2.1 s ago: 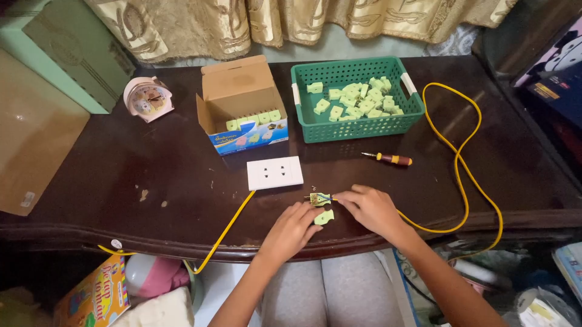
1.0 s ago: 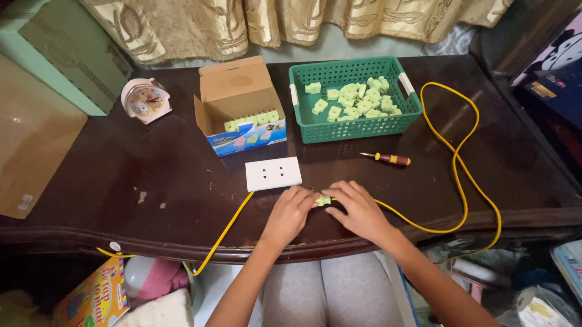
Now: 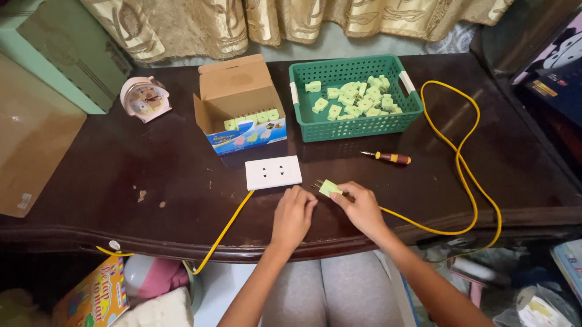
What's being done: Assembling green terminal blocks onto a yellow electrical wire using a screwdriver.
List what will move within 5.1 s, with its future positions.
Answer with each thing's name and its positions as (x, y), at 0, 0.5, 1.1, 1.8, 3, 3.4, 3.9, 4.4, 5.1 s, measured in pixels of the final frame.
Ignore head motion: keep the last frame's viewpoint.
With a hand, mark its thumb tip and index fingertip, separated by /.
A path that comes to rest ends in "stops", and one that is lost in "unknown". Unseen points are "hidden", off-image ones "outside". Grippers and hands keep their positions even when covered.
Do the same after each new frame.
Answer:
light green two-pin plug: (329, 189) (321, 192) (312, 177) (296, 183) (304, 181) (305, 187) (306, 187) (315, 186) (314, 185)
left hand: (315, 202)/(311, 205) (323, 194)/(315, 192) (310, 194)/(309, 178) (299, 189)/(296, 184) (305, 185)/(306, 181) (303, 190)/(305, 184) (304, 191)/(307, 186) (312, 190)/(318, 187) (310, 188)/(316, 186)
right hand: (332, 195)/(333, 190) (329, 196)/(322, 194) (317, 200)/(312, 175) (311, 190)/(313, 184) (338, 168)/(336, 166) (341, 195)/(342, 190) (331, 195)/(331, 193) (318, 184)/(319, 183) (324, 197)/(318, 185)

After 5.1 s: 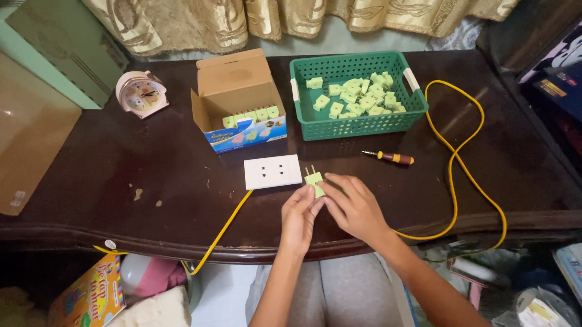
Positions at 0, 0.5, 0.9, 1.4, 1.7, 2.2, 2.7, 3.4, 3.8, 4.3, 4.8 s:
light green two-pin plug: (315, 183) (306, 185) (304, 183) (304, 183) (303, 186) (304, 188) (302, 187) (300, 185) (300, 185) (303, 187) (305, 189)
red and yellow screwdriver: (390, 157) (383, 161) (335, 195) (328, 194) (327, 195) (328, 199) (325, 199) (326, 198) (324, 199) (330, 202) (332, 207)
left hand: (311, 187)/(317, 185) (303, 188)/(307, 184) (302, 187)/(305, 183) (302, 189)/(304, 184) (301, 193)/(302, 187) (305, 196)/(304, 189) (302, 195)/(301, 188) (297, 191)/(299, 184) (298, 192)/(301, 185) (304, 195)/(303, 187) (305, 196)/(304, 190)
right hand: (325, 197)/(319, 184) (385, 166)/(390, 158) (327, 204)/(332, 189) (324, 199)/(331, 194) (322, 196)/(327, 195) (323, 202)/(328, 199) (320, 202)/(323, 200) (321, 202)/(326, 199) (320, 198)/(324, 200) (322, 198)/(329, 208) (318, 208)/(326, 205)

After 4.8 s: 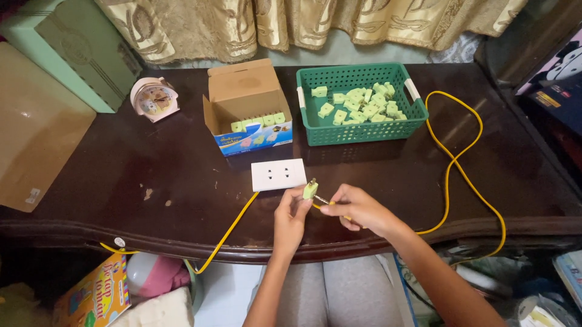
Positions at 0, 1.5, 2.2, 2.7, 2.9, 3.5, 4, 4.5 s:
light green two-pin plug: (310, 190) (310, 198) (308, 197) (311, 197) (310, 196) (307, 199) (300, 196) (283, 200)
red and yellow screwdriver: (336, 208) (336, 217) (331, 215) (339, 223) (335, 227) (332, 228) (330, 230) (370, 164)
left hand: (310, 197)/(309, 191) (310, 207)/(309, 199) (308, 206)/(308, 199) (308, 204)/(310, 197) (308, 206)/(309, 197) (302, 208)/(305, 197) (300, 208)/(297, 199) (284, 203)/(276, 188)
right hand: (323, 209)/(330, 207) (326, 206)/(331, 214) (326, 212)/(328, 215) (330, 204)/(329, 222) (321, 215)/(331, 221) (325, 208)/(324, 227) (326, 212)/(313, 227) (363, 166)/(367, 160)

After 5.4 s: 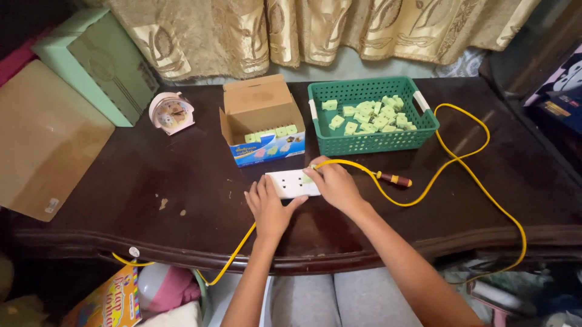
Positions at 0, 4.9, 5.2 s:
right hand: (304, 169)/(309, 168) (295, 179)/(303, 171) (295, 180)/(303, 171)

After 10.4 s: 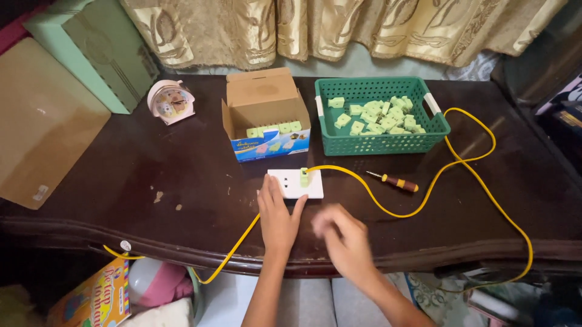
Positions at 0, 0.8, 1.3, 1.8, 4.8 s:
left hand: (305, 198)/(272, 178) (301, 202)/(274, 179) (301, 201)/(274, 179) (304, 199)/(274, 179) outside/(315, 324)
right hand: (327, 223)/(321, 231) (297, 186)/(304, 175) (298, 185)/(305, 173) (303, 181)/(312, 172) (298, 185)/(307, 176)

